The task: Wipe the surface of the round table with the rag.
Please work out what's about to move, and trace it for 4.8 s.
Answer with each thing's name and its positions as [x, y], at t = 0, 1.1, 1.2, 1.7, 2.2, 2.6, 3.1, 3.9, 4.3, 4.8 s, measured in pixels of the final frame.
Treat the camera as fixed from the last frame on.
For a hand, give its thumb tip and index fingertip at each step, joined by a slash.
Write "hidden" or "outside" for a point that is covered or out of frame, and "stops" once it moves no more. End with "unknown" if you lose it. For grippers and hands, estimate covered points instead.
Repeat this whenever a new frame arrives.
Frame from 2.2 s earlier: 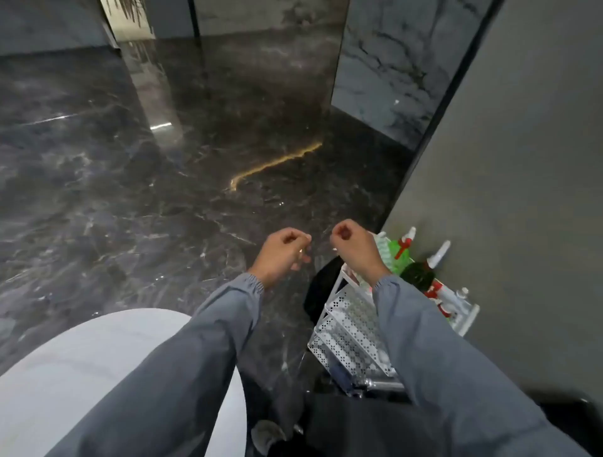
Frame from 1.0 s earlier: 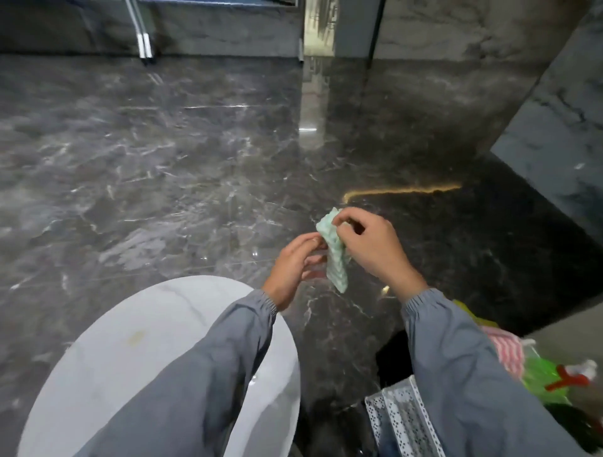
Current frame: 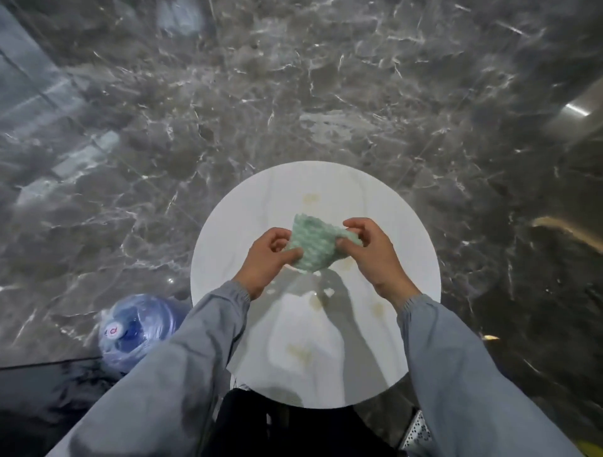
green and white striped rag: [318, 243] [293, 302] [293, 306] [300, 348] [289, 370] [301, 345] [298, 369] [266, 376] [250, 384] [218, 340]
left hand: [303, 255]/[294, 245] [282, 289]/[289, 288] [282, 291]/[288, 288] [267, 335]/[269, 331] [251, 334]/[251, 329] [258, 336]/[257, 330] [258, 337]/[258, 332] [228, 340]/[228, 330] [199, 332]/[193, 317] [193, 330]/[185, 316]
right hand: [340, 242]/[344, 226] [297, 295]/[298, 276] [300, 298]/[295, 277] [297, 343]/[289, 317] [280, 367]/[272, 342] [294, 336]/[291, 309] [286, 361]/[285, 333] [257, 374]/[246, 349] [252, 388]/[236, 367] [215, 346]/[201, 324]

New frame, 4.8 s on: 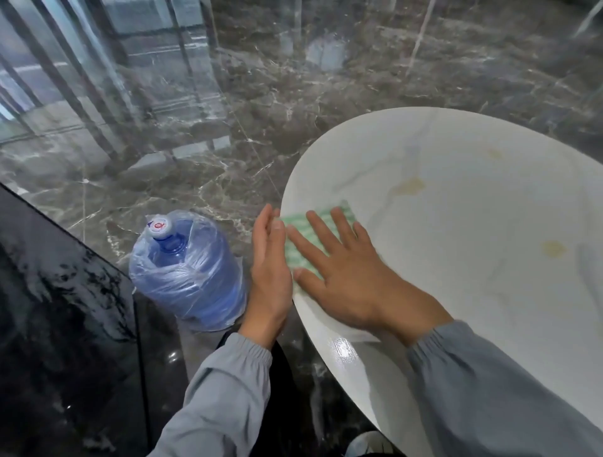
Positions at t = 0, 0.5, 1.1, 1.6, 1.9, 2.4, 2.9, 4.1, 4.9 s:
green and white striped rag: [322, 240] [449, 372] [585, 455] outside outside outside [579, 318] [466, 269] [466, 203]
left hand: [277, 221]/[270, 204] [402, 313]/[398, 286] [476, 384]/[466, 356] [503, 404]/[490, 369] [505, 401]/[494, 368] [506, 405]/[493, 370] [495, 385]/[493, 358] [414, 312]/[414, 311] [357, 275]/[357, 272]
right hand: [298, 267]/[290, 223] [402, 382]/[414, 321] outside/[556, 401] [583, 401]/[585, 344] outside outside [555, 327]/[552, 282] [458, 284]/[445, 244] [449, 203]/[453, 181]

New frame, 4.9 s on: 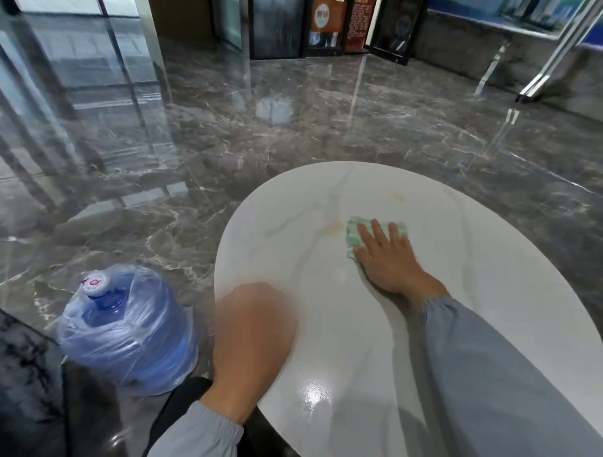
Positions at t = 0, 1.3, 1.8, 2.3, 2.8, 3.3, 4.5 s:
green and white striped rag: [376, 240] [244, 239] [243, 246] [300, 217] [429, 240] [533, 274] [475, 309]
left hand: [283, 312]/[284, 310] [278, 319]/[279, 317] [279, 318]/[278, 316] [286, 314]/[280, 310] [329, 320]/[322, 298] [343, 318]/[340, 290] [343, 329]/[341, 310]
right hand: [361, 241]/[365, 223] [236, 253]/[225, 229] [239, 264]/[222, 240] [290, 226]/[287, 206] [413, 244]/[417, 227] [516, 273]/[521, 258] [457, 314]/[457, 289]

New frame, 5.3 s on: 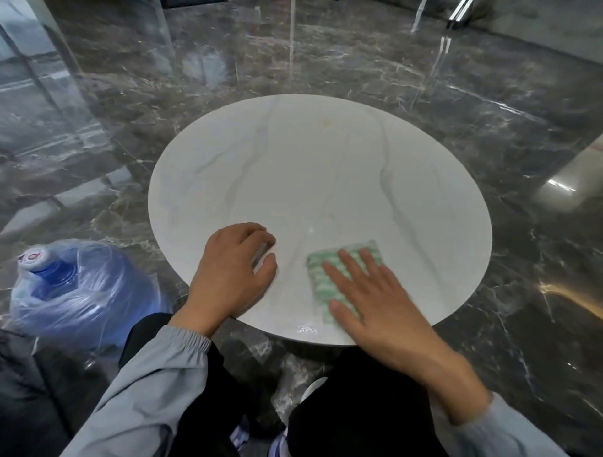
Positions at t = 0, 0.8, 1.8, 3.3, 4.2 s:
green and white striped rag: [348, 280] [371, 279] [416, 279] [338, 239] [338, 227]
right hand: [336, 299]/[330, 258] [342, 296]/[345, 257] [389, 289]/[392, 255] [317, 260]/[313, 225] [327, 245]/[320, 212]

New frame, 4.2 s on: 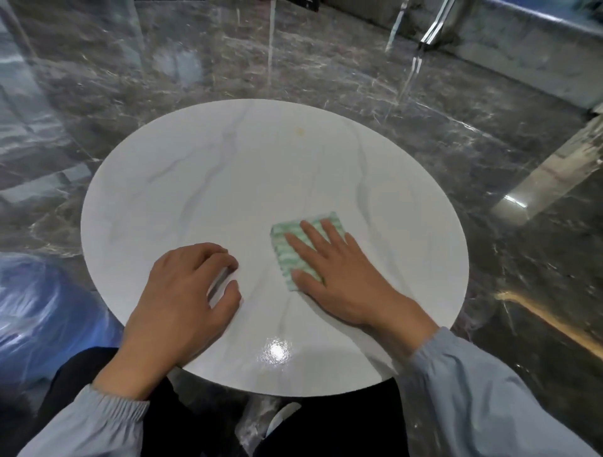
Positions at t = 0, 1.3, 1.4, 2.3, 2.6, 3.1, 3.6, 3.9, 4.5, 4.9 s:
green and white striped rag: [311, 251] [309, 215] [261, 262] [177, 308] [160, 305] [113, 252] [119, 260] [125, 177] [131, 178] [192, 124]
left hand: [229, 287]/[231, 271] [213, 272]/[217, 259] [206, 267]/[207, 254] [100, 269]/[91, 250] [86, 276]/[75, 252] [53, 274]/[47, 251] [63, 258]/[58, 243] [71, 214]/[71, 199] [125, 203]/[123, 204] [157, 200]/[155, 189]
right hand: [298, 271]/[291, 232] [292, 230]/[297, 200] [242, 298]/[235, 249] [150, 352]/[128, 296] [140, 356]/[115, 301] [76, 287]/[61, 243] [92, 292]/[71, 249] [105, 194]/[99, 168] [133, 203]/[107, 179] [177, 136]/[175, 117]

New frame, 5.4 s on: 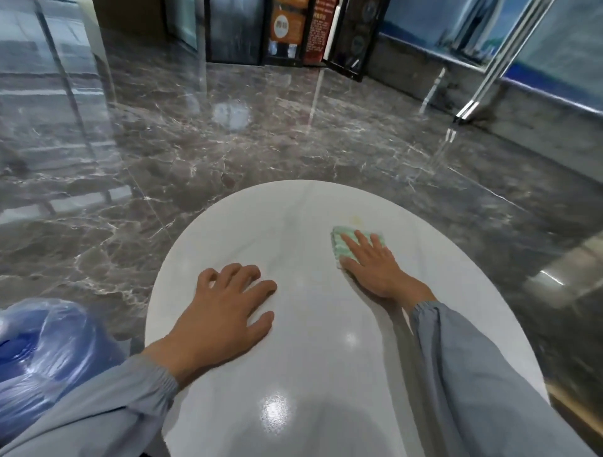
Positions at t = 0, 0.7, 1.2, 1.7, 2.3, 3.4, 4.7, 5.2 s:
green and white striped rag: [357, 248] [434, 259] [418, 242] [390, 226] [350, 219] [289, 189] [268, 197] [433, 229]
left hand: [268, 314]/[270, 292] [331, 326]/[328, 297] [332, 327]/[327, 300] [332, 327]/[325, 300] [331, 326]/[322, 301] [330, 312]/[322, 266] stops
right hand: [346, 258]/[347, 236] [418, 263]/[424, 247] [403, 247]/[410, 232] [367, 231]/[376, 218] [329, 225]/[337, 208] [272, 197]/[275, 183] [257, 207]/[258, 188] [414, 229]/[425, 223]

